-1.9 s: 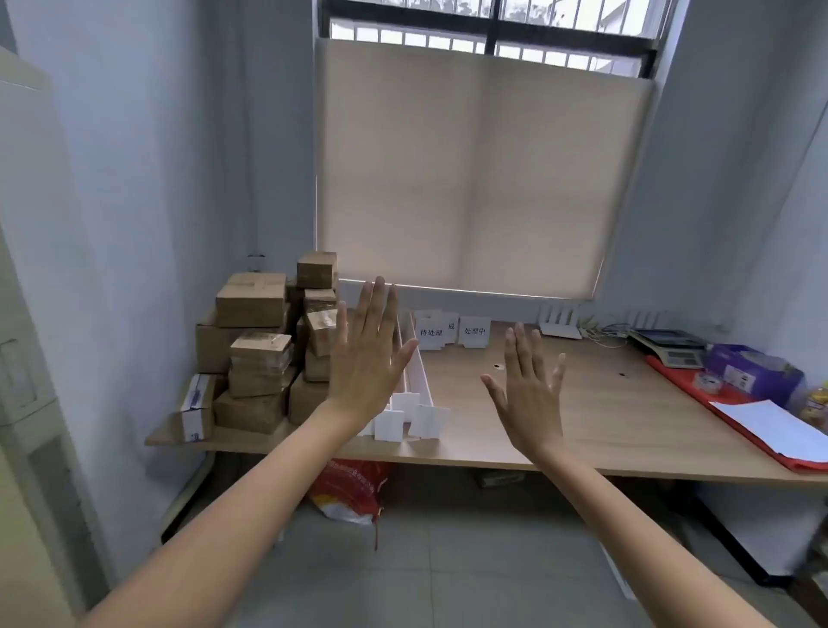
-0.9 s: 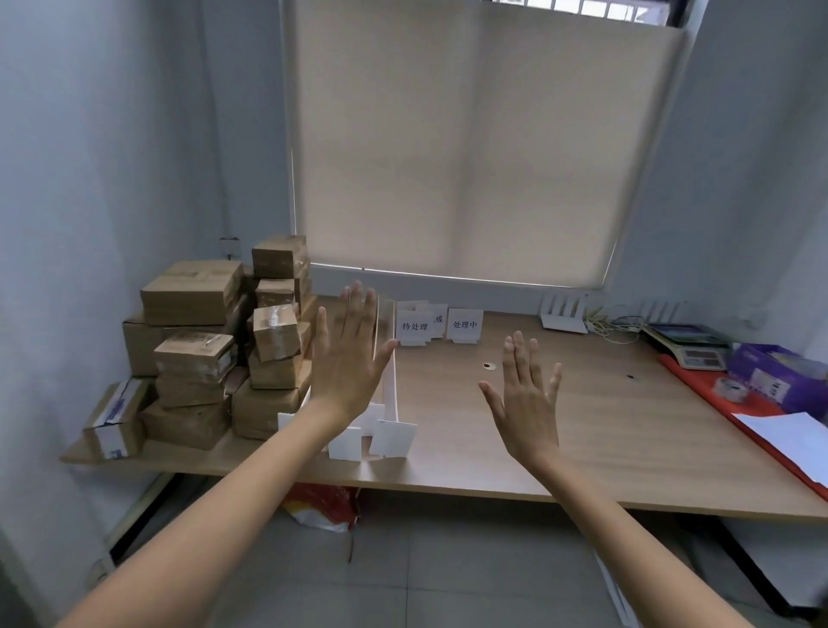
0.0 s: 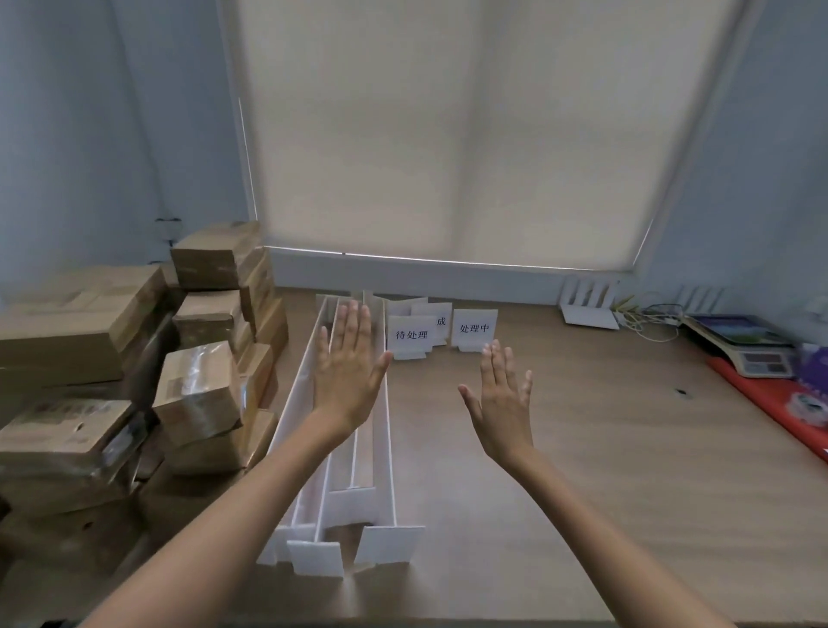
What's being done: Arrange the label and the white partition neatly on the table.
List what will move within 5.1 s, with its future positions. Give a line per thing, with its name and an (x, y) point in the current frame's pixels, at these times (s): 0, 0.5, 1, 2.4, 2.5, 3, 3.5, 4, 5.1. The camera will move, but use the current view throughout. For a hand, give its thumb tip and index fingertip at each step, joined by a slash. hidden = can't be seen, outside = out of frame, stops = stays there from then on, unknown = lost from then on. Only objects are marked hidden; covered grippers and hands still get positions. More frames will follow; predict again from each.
white sign reading 处理中: (474, 329) (474, 329) (474, 329) (475, 327) (475, 328) (488, 322) (490, 327) (487, 328) (494, 344)
left hand: (389, 348)/(360, 306) (407, 299)/(392, 279) (395, 315)/(388, 300) (460, 320)/(451, 305) (461, 323)/(451, 307) (471, 323)/(459, 314) (488, 331)/(468, 322) (479, 329)/(463, 315) (432, 294)/(434, 288)
right hand: (463, 382)/(485, 350) (471, 321)/(481, 307) (452, 323)/(448, 310) (494, 328)/(499, 315) (491, 328)/(493, 315) (515, 320)/(516, 311) (523, 318)/(519, 306) (514, 316)/(507, 304) (483, 290)/(480, 289)

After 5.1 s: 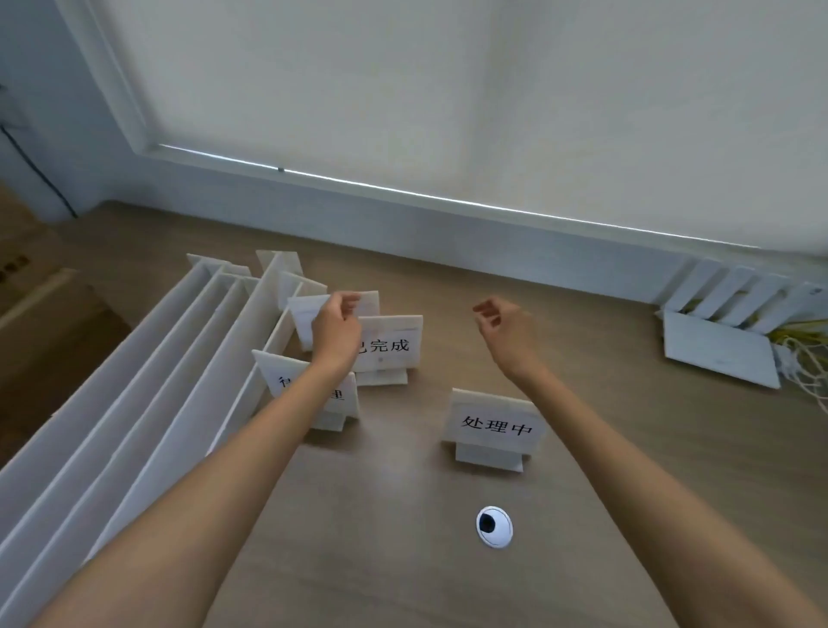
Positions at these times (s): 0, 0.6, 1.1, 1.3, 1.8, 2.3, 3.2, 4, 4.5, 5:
white sign reading 已完成: (383, 346) (382, 332) (621, 318) (789, 410) (795, 505) (749, 498) stops
white sign reading 异常: (323, 315) (323, 315) (323, 315) (323, 315) (323, 315) (323, 315) (323, 315) (348, 305) (639, 361) outside
left hand: (345, 317)/(359, 298) (333, 315)/(343, 304) (547, 309)/(551, 277) (750, 428)/(762, 392) (798, 531)/(766, 486) (738, 525)/(724, 471) (276, 460)/(298, 459) (278, 416)/(292, 416) (577, 352)/(535, 298) outside
right hand: (478, 315)/(474, 308) (430, 310)/(418, 317) (738, 299)/(755, 294) outside outside outside (396, 324)/(387, 317) (385, 275)/(383, 275) (702, 298)/(693, 287) outside

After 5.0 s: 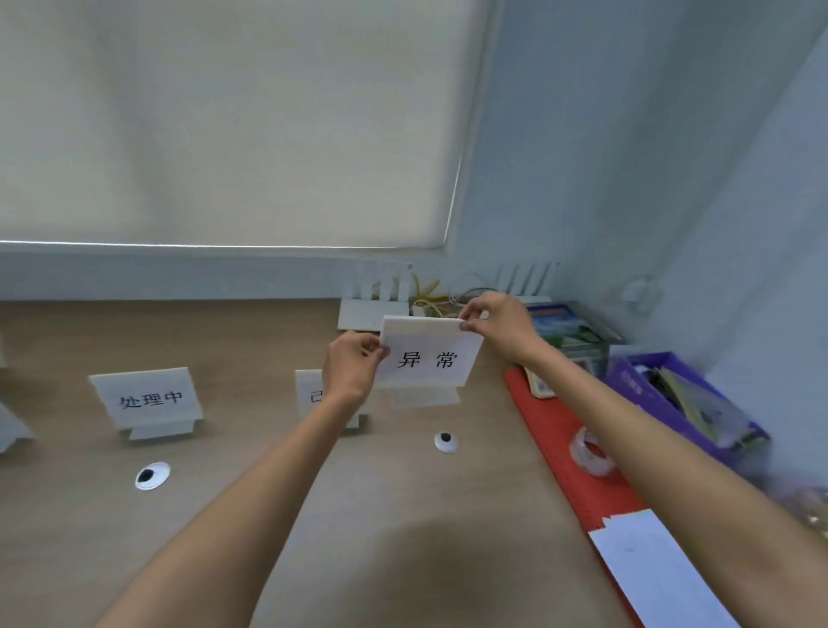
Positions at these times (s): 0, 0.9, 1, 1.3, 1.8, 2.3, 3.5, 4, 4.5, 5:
white sign reading 异常: (426, 357) (469, 399) (467, 397) (466, 392) stops
long white partition: outside outside outside outside outside outside outside outside (2, 571) (407, 590)
left hand: (389, 348)/(385, 347) (462, 397)/(458, 382) (455, 397)/(453, 380) (419, 387)/(422, 374) (11, 523)/(53, 500) unknown
right hand: (460, 329)/(461, 323) (499, 377)/(496, 375) (498, 375)/(491, 369) (486, 368)/(478, 356) (224, 469)/(226, 470) outside outside outside outside outside

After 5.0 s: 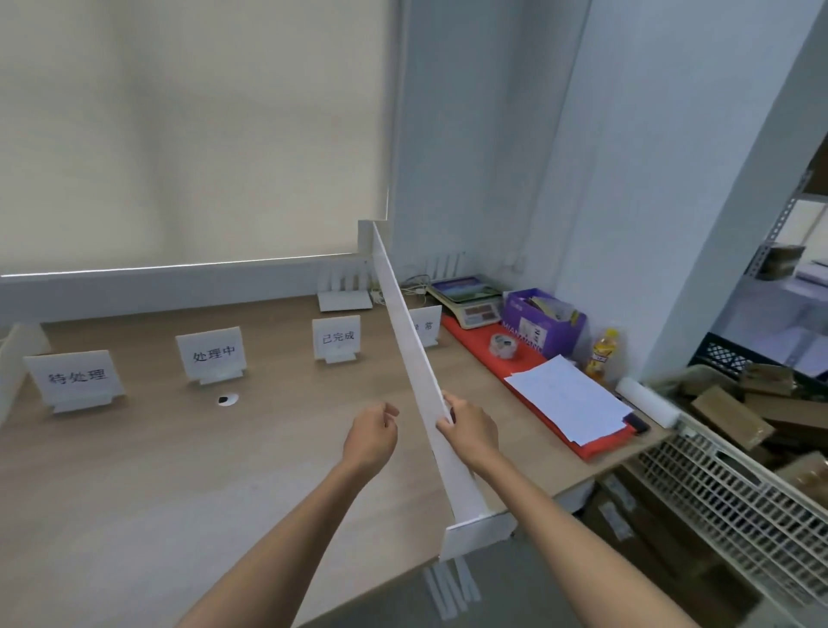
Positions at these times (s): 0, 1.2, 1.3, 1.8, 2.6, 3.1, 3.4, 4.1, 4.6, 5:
long white partition: (415, 356) (492, 367) (493, 371) (499, 361) hidden hidden hidden hidden (491, 382) (491, 382)
long white partition: (10, 369) (10, 369) (10, 369) (10, 369) (10, 369) (10, 369) (10, 369) outside outside (126, 360)
left hand: (384, 416)/(395, 413) (484, 379)/(487, 377) (486, 384)/(489, 381) (458, 398)/(460, 394) outside outside outside outside outside (85, 440)/(109, 433)
right hand: (441, 418)/(434, 397) (543, 395)/(534, 384) (542, 399)/(536, 386) (530, 377)/(527, 368) (176, 555)/(201, 569) outside outside outside outside (144, 431)/(158, 419)

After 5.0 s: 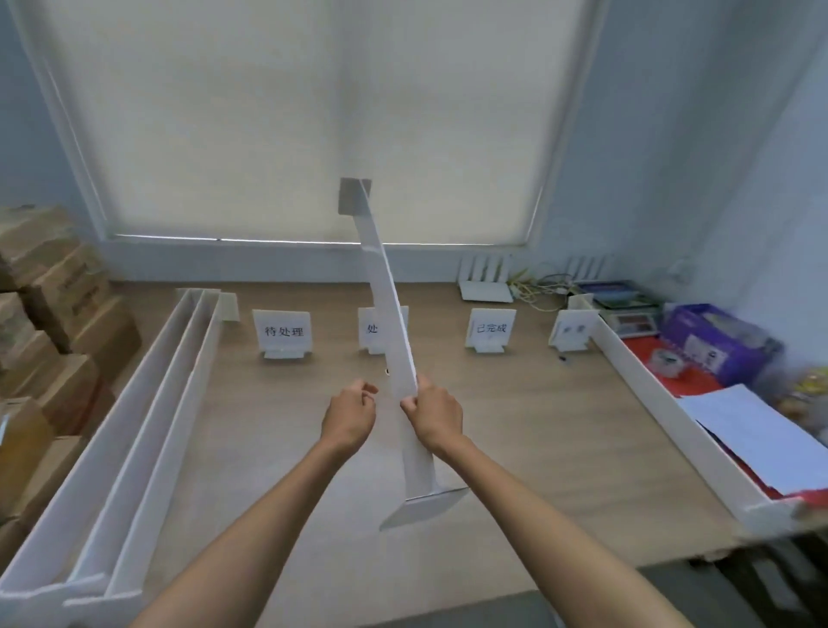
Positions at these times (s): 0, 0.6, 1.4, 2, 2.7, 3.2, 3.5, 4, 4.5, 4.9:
long white partition: (395, 330) (576, 337) (669, 403) (681, 405) (599, 419) stops
long white partition: (177, 421) (177, 421) (177, 421) (177, 421) (177, 421) (177, 421) (190, 430) (211, 400) (338, 341) (459, 367)
left hand: (364, 394)/(374, 391) (533, 385)/(540, 385) (578, 429)/(580, 427) (545, 465)/(552, 458) outside (16, 542)/(48, 528) (41, 515)/(65, 507) (60, 476)/(85, 470) (250, 474)/(268, 468) (385, 452)/(399, 447)
right hand: (412, 396)/(415, 387) (597, 403)/(594, 392) (669, 468)/(661, 467) (650, 454)/(657, 446) (316, 526)/(336, 547) (142, 493)/(163, 503) (129, 511)/(161, 484) (162, 459)/(181, 451) (318, 449)/(328, 440) (469, 456)/(470, 450)

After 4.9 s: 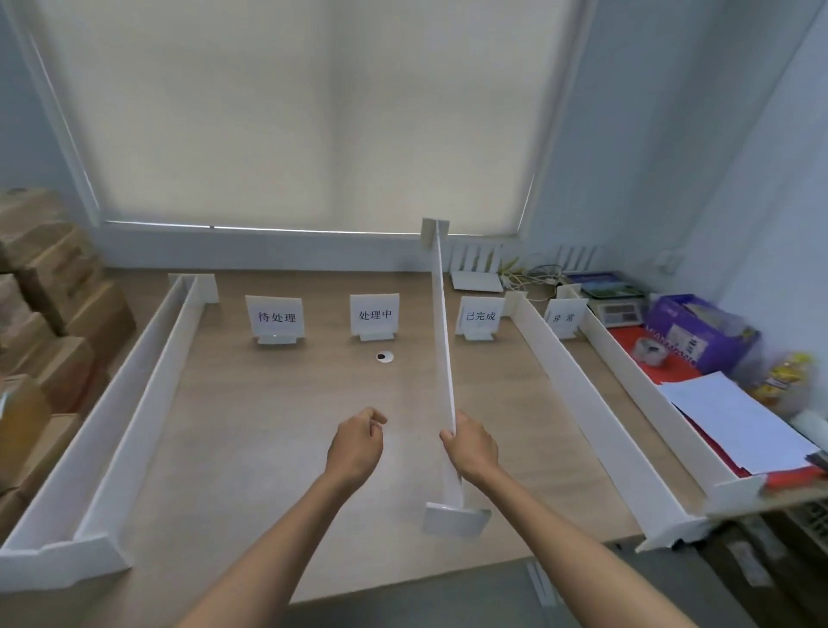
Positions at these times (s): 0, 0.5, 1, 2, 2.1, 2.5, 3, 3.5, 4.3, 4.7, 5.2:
long white partition: (444, 350) (465, 396) (474, 404) (437, 401) stops
long white partition: (149, 401) (149, 401) (149, 401) (149, 401) (149, 401) (146, 398) (150, 355) (243, 362) (298, 409) (268, 406) (221, 427)
left hand: (370, 425)/(383, 421) (419, 442)/(429, 439) (373, 451)/(384, 447) outside outside (18, 470)/(40, 463) (6, 468)/(37, 463) (74, 487)/(105, 484) (126, 511)/(145, 508) (35, 521)/(62, 516) outside
right hand: (449, 429)/(451, 425) (491, 459)/(494, 454) (496, 460)/(505, 457) (105, 476)/(113, 490) (95, 474)/(118, 479) (89, 494)/(106, 491) (110, 455)/(130, 453) (215, 480)/(231, 476) (300, 516)/(315, 508) (265, 470)/(283, 466) (22, 504)/(42, 511)

